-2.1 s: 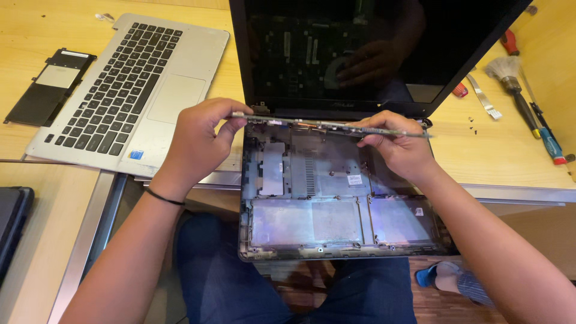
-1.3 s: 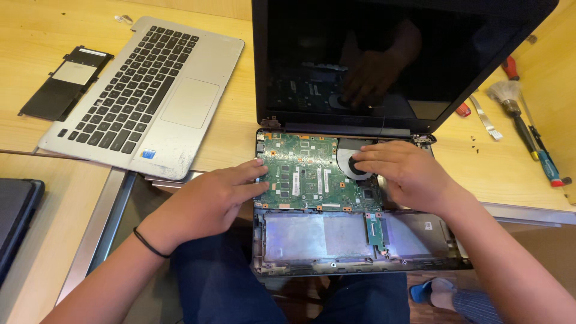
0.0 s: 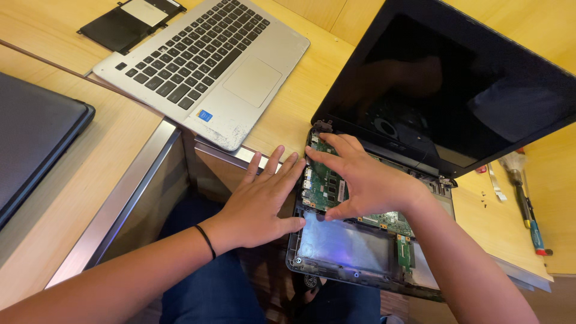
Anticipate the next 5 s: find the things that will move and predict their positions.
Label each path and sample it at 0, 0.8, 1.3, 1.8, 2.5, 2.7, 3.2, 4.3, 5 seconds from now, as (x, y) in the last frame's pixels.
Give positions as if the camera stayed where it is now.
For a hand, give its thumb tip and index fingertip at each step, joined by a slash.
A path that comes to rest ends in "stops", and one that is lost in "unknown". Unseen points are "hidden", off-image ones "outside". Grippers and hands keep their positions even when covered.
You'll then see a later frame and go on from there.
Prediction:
green motherboard with fan: (353, 189) (350, 189) (347, 189) (345, 190) (354, 182) (352, 187) (349, 188) (370, 188) (373, 189)
left hand: (306, 222)/(304, 161) (307, 221)/(307, 160) (308, 224)/(301, 152) (307, 222)/(302, 157) (307, 224)/(303, 159) (308, 223)/(302, 158) (310, 224)/(305, 159) (310, 226)/(331, 177) (311, 222)/(329, 179)
right hand: (326, 221)/(308, 150) (329, 220)/(311, 145) (332, 218)/(303, 154) (332, 220)/(304, 158) (332, 214)/(305, 151) (333, 220)/(306, 158) (321, 222)/(314, 141) (410, 209)/(410, 196) (434, 179)/(430, 181)

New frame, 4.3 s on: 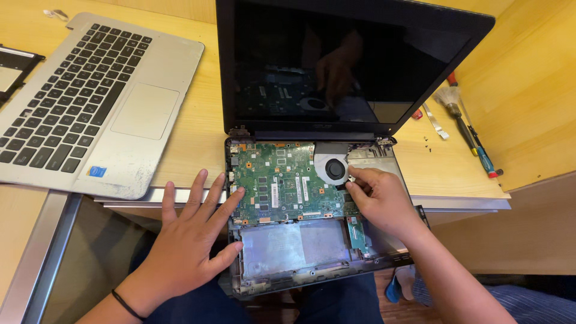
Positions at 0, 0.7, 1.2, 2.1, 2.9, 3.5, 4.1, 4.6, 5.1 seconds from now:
green motherboard with fan: (295, 183) (296, 184) (294, 180) (291, 184) (315, 182) (306, 185) (299, 183) (292, 185) (281, 183)
open black laptop chassis with screen: (311, 138) (311, 138) (311, 138) (311, 138) (345, 144) (347, 142) (318, 138) (314, 139) (311, 141)
left hand: (242, 245)/(243, 191) (241, 242)/(244, 193) (347, 193)/(344, 149) (330, 229)/(340, 156) (338, 215)/(350, 159) (330, 231)/(346, 165) (280, 163)/(292, 150) (242, 237)/(238, 142) (233, 229)/(209, 166)
right hand: (349, 185)/(347, 170) (366, 146)/(361, 150) (352, 150)/(353, 150) (352, 151)/(352, 149) (422, 266)/(415, 244) (424, 265)/(418, 248) (408, 263)/(407, 247) (407, 267)/(405, 248) (249, 235)/(222, 166)

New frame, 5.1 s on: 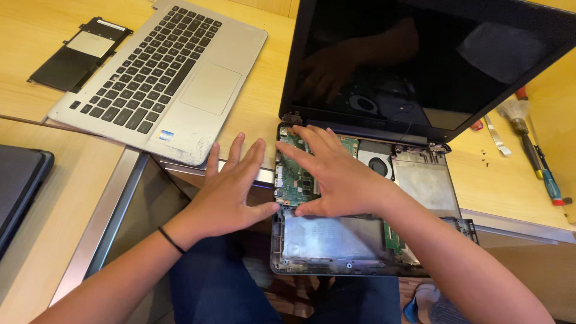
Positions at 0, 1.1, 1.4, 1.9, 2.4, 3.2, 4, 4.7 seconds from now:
green motherboard with fan: (328, 173) (324, 171) (322, 171) (322, 168) (320, 169) (311, 170) (338, 174) (346, 172)
left hand: (279, 208)/(265, 144) (273, 204)/(276, 163) (273, 205)/(271, 161) (270, 204)/(265, 153) (270, 202)/(271, 157) (269, 204)/(270, 153) (285, 203)/(288, 155) (362, 203)/(368, 147)
right hand: (294, 216)/(279, 145) (298, 216)/(272, 148) (292, 217)/(269, 151) (294, 213)/(275, 151) (295, 213)/(271, 160) (283, 213)/(270, 155) (403, 193)/(401, 168) (406, 245)/(411, 215)

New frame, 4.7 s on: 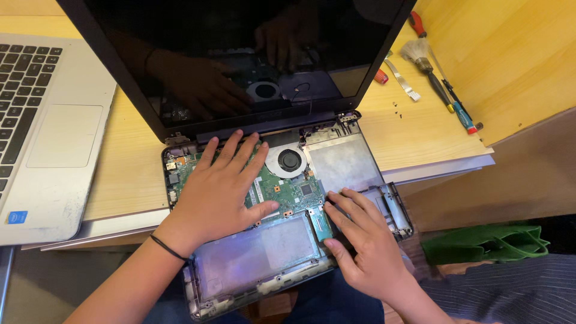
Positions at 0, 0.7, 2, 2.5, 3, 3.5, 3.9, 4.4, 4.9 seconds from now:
left hand: (278, 207)/(265, 146) (283, 220)/(263, 167) (294, 175)/(293, 138) (293, 181)/(293, 140) (293, 179)/(300, 158) (295, 179)/(301, 161) (288, 182)/(302, 161) (291, 176)/(289, 143) (291, 178)/(292, 149)
right hand: (327, 239)/(325, 206) (300, 211)/(300, 169) (330, 288)/(328, 208) (330, 272)/(326, 200) (325, 280)/(325, 205) (306, 247)/(315, 189) (312, 231)/(316, 190) (308, 225)/(308, 185) (324, 211)/(314, 186)

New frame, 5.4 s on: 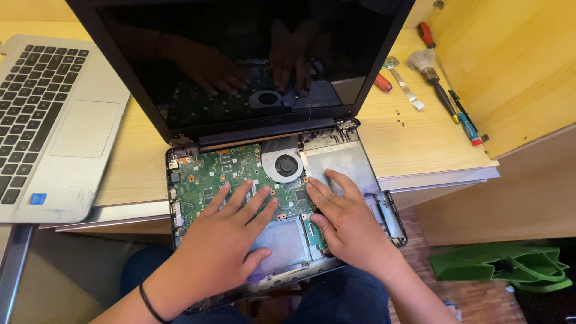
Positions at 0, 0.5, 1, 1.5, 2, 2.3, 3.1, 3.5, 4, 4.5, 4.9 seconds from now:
green motherboard with fan: (241, 185) (241, 189) (239, 190) (236, 191) (235, 190) (234, 192) (229, 191) (237, 188) stops
left hand: (269, 255)/(276, 204) (189, 245)/(171, 190) (192, 246)/(163, 182) (193, 247)/(160, 181) (186, 273)/(164, 182) (185, 277)/(165, 184) (180, 275)/(187, 203) (180, 277)/(188, 205) (188, 260)/(191, 202) (234, 249)/(231, 187) (250, 234)/(252, 186)
right hand: (313, 216)/(307, 185) (318, 213)/(311, 185) (296, 186)/(295, 154) (296, 192)/(293, 160) (297, 220)/(299, 192) (288, 230)/(283, 193) (282, 226)/(273, 211) (315, 180)/(308, 158) (294, 184)/(287, 168) (280, 172)/(283, 142) (283, 173)/(283, 145)

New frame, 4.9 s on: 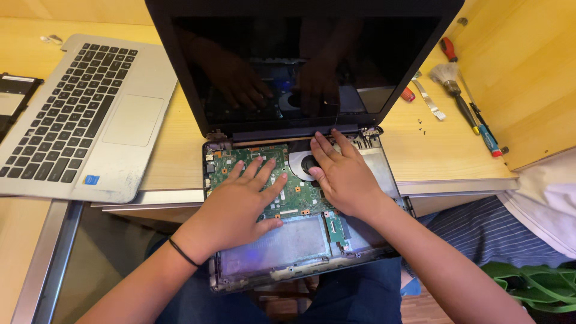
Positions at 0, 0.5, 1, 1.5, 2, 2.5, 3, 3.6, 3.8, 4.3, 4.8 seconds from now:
open black laptop chassis with screen: (292, 135) (292, 135) (292, 135) (292, 135) (292, 135) (297, 124) (301, 112) (294, 101) stops
red screwdriver with red shaft: (406, 94) (406, 94) (406, 94) (406, 94) (406, 94) (406, 94) (406, 94) (406, 94) (397, 84) (414, 108) (407, 109)
left hand: (279, 224)/(283, 180) (276, 220)/(286, 173) (266, 220)/(291, 185) (254, 224)/(292, 194) (263, 237)/(289, 204) (229, 252)/(251, 232) (243, 221)/(259, 205) (242, 224)/(266, 208) (248, 226)/(268, 208) (258, 226)/(264, 202) (263, 228)/(263, 201)
right hand: (311, 170)/(312, 143) (344, 271)/(340, 221) (366, 258)/(336, 222) (361, 246)/(340, 231) (361, 250)/(339, 232) (340, 246)/(334, 237) (362, 211)/(357, 204) (426, 101)/(429, 90) (392, 98)/(403, 86) (440, 121)/(429, 106) (436, 124)/(421, 106)

